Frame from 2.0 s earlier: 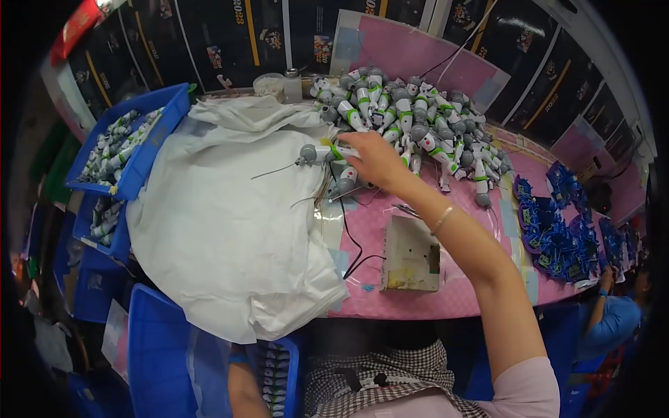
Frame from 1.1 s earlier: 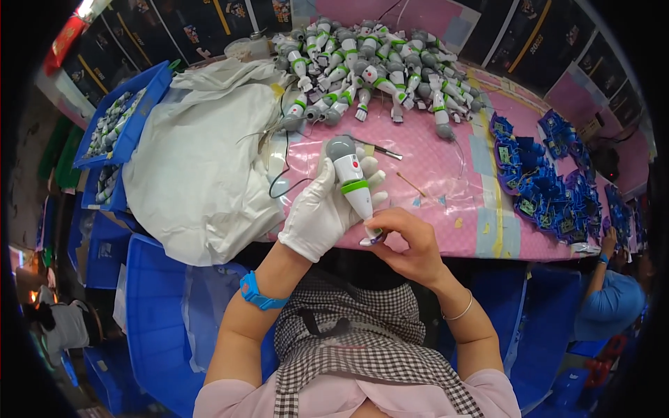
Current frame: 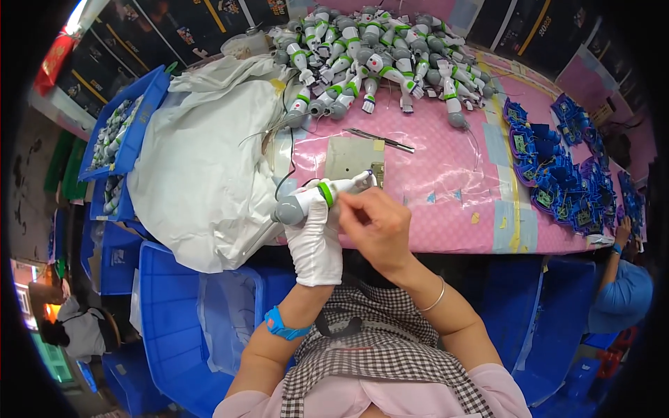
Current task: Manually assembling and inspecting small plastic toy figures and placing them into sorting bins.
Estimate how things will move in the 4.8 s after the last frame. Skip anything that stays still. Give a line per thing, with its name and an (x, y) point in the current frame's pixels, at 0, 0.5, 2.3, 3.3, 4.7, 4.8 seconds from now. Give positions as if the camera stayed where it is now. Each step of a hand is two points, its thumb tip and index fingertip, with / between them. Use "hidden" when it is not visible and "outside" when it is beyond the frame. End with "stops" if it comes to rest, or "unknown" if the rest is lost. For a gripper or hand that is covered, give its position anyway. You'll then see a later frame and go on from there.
white, green and grey toy arm: (323, 194) (322, 195) (364, 268) (349, 226) hidden hidden
white, green and grey toy arm: (299, 106) (299, 106) (299, 106) (299, 106) (402, 81) (363, 134)
thin wooden cotton swab: (344, 196) (347, 190) (414, 170) stops
left hand: (319, 198)/(310, 188) (321, 197)/(312, 190) (349, 224)/(390, 248) (351, 206)/(364, 207) (236, 279)/(230, 278) (236, 304)/(230, 301)
right hand: (347, 202)/(348, 195) (346, 204)/(349, 199) (394, 187)/(388, 188) (388, 185)/(398, 192) (420, 115)/(415, 82) (372, 160)/(380, 106)

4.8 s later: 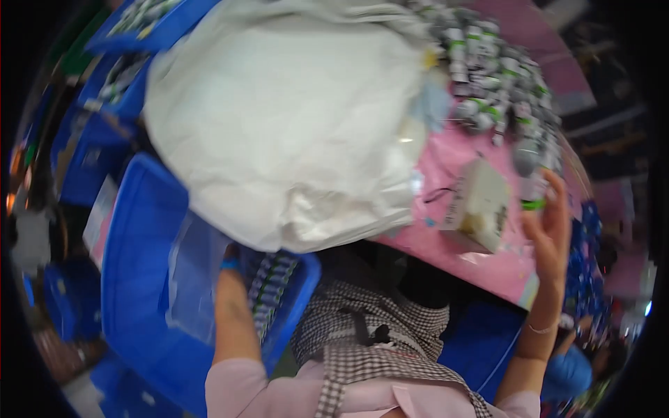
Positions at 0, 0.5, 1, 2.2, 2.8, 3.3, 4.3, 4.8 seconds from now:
white, green and grey toy arm: (531, 188) (493, 229) (524, 242) (476, 298) (484, 267) (480, 264) (206, 267) hidden
white, green and grey toy arm: (548, 172) (548, 172) (548, 172) (548, 172) (548, 172) (548, 172) (548, 172) (510, 235)
left hand: (212, 257)/(205, 249) (465, 230)/(453, 189) (513, 204)/(507, 180) (488, 272)/(482, 275) (492, 247)/(482, 243) (489, 246)/(481, 239) (200, 253)/(200, 255) (160, 247)/(162, 243)
right hand: (521, 211)/(540, 167) (502, 244)/(468, 229) (517, 286)/(511, 248) (497, 228)/(489, 225) (492, 216)/(485, 228) (491, 214)/(486, 230) (569, 174)/(565, 157) (512, 259)/(528, 238)

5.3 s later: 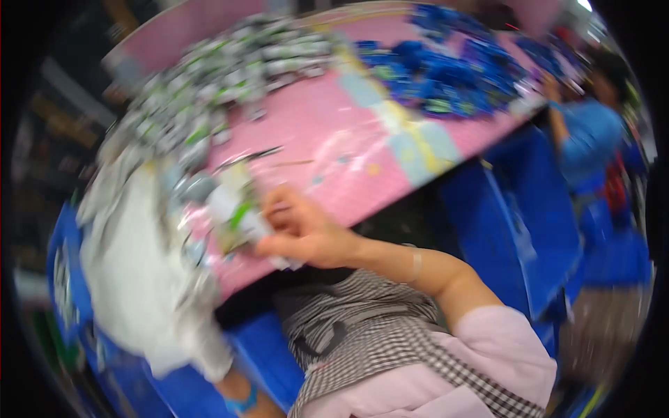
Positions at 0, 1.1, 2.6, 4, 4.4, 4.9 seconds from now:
white, green and grey toy arm: (236, 214) (292, 279) (260, 260) hidden hidden hidden
white, green and grey toy arm: (205, 105) (205, 105) (205, 105) hidden (192, 109) (186, 139)
left hand: (197, 310)/(182, 298) (240, 257)/(293, 244) (246, 250)/(255, 236) (244, 359)/(246, 358) (234, 367)/(228, 363) (150, 333)/(145, 318)
right hand: (259, 256)/(258, 220) (264, 177)/(255, 185) (263, 199)/(274, 198) (357, 103)/(350, 97) (224, 118)/(223, 106) (218, 128)/(211, 135)

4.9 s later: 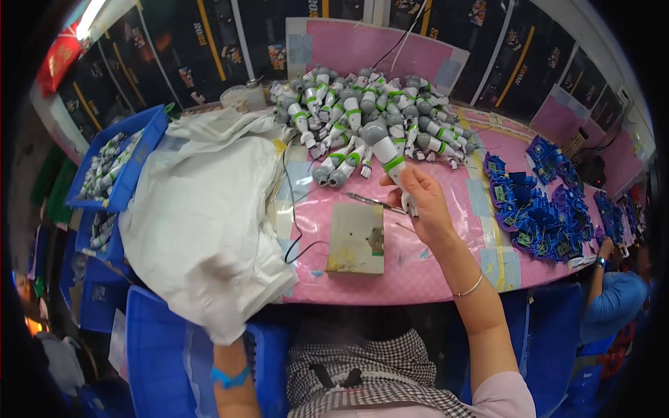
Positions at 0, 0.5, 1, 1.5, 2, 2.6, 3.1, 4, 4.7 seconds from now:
white, green and grey toy arm: (391, 161) (363, 229) (341, 254) (337, 264) (338, 265) (339, 264) (338, 264) (331, 245) (378, 320)
thin wooden cotton swab: (406, 227) (406, 227) (406, 227) (354, 264) (356, 261) (358, 259) (356, 262) (416, 222) hidden
left hand: (209, 272)/(212, 255) (332, 207)/(342, 194) (329, 252)/(320, 240) (325, 270)/(306, 262) (328, 274)/(307, 264) (328, 274)/(308, 264) (325, 273)/(306, 263) (301, 240)/(297, 213) (358, 282)/(394, 291)
right hand: (407, 169)/(391, 167) (417, 252)/(383, 242) (416, 230)/(418, 223) (359, 278)/(357, 264) (361, 271)/(361, 263) (361, 271)/(361, 265) (362, 271)/(362, 265) (421, 228)/(418, 224) (420, 225)/(406, 221)

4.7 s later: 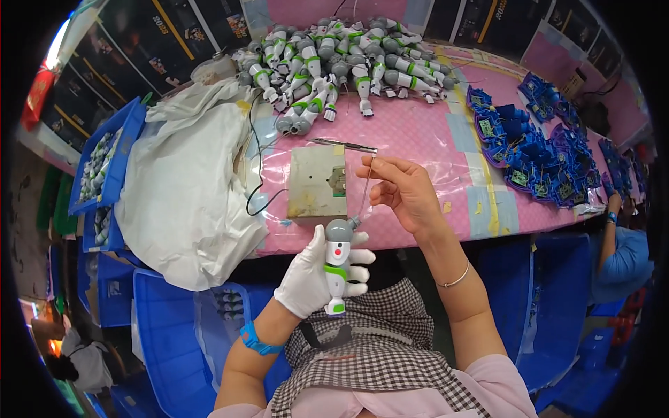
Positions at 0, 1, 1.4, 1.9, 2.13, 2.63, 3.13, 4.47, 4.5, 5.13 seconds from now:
white, green and grey toy arm: (337, 266) (322, 229) (320, 230) (325, 227) (294, 245) (230, 337) hidden hidden hidden hidden
white, green and grey toy arm: (311, 111) (311, 111) (311, 111) (311, 111) (311, 111) (339, 100) (332, 140) (333, 258) (335, 258) (322, 230)
left hand: (318, 227)/(363, 235) (326, 209)/(339, 212) (324, 207)/(338, 214) (328, 207)/(342, 211) (293, 234)/(304, 230) (220, 330)/(223, 331) (244, 320)/(241, 322) (308, 210)/(358, 224) (310, 213)/(359, 228) (321, 209)/(334, 210)
right hand: (380, 160)/(367, 158) (363, 184)/(363, 182) (363, 186)/(364, 184) (365, 182)/(372, 187) (353, 114)/(352, 112) (366, 88)/(346, 81) (376, 147)/(382, 129) (376, 165)/(360, 164) (378, 164)/(363, 163) (357, 174)/(356, 183)

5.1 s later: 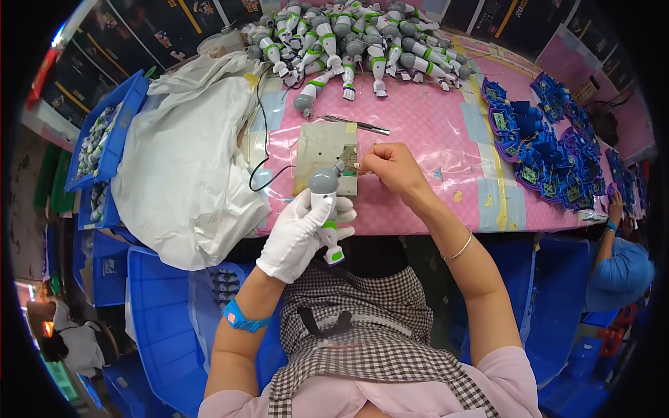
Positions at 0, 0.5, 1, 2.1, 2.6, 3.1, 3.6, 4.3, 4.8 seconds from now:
white, green and grey toy arm: (326, 216) (330, 211) (297, 228) hidden hidden hidden hidden hidden hidden
white, green and grey toy arm: (314, 89) (314, 89) (314, 89) (336, 130) (272, 190) (287, 173) (318, 170) (318, 168) (336, 228)
thin wooden cotton swab: (383, 153) (383, 153) (383, 153) (383, 153) (383, 153) (383, 153) (326, 155) (389, 148) hidden
left hand: (326, 194)/(339, 196) (329, 187)/(342, 190) (298, 218)/(306, 210) (210, 308)/(206, 308) (244, 178)/(260, 151) (265, 154)/(290, 142) (300, 148)/(319, 146) (291, 144)/(321, 141) (307, 181)/(361, 189)
right hand: (364, 159)/(362, 169) (364, 160)/(366, 174) (351, 103)/(349, 105) (349, 156)/(349, 114) (316, 221)/(306, 198) (384, 190)/(383, 166) (342, 158)/(334, 152) (397, 153)/(395, 147) (389, 126)/(376, 122)

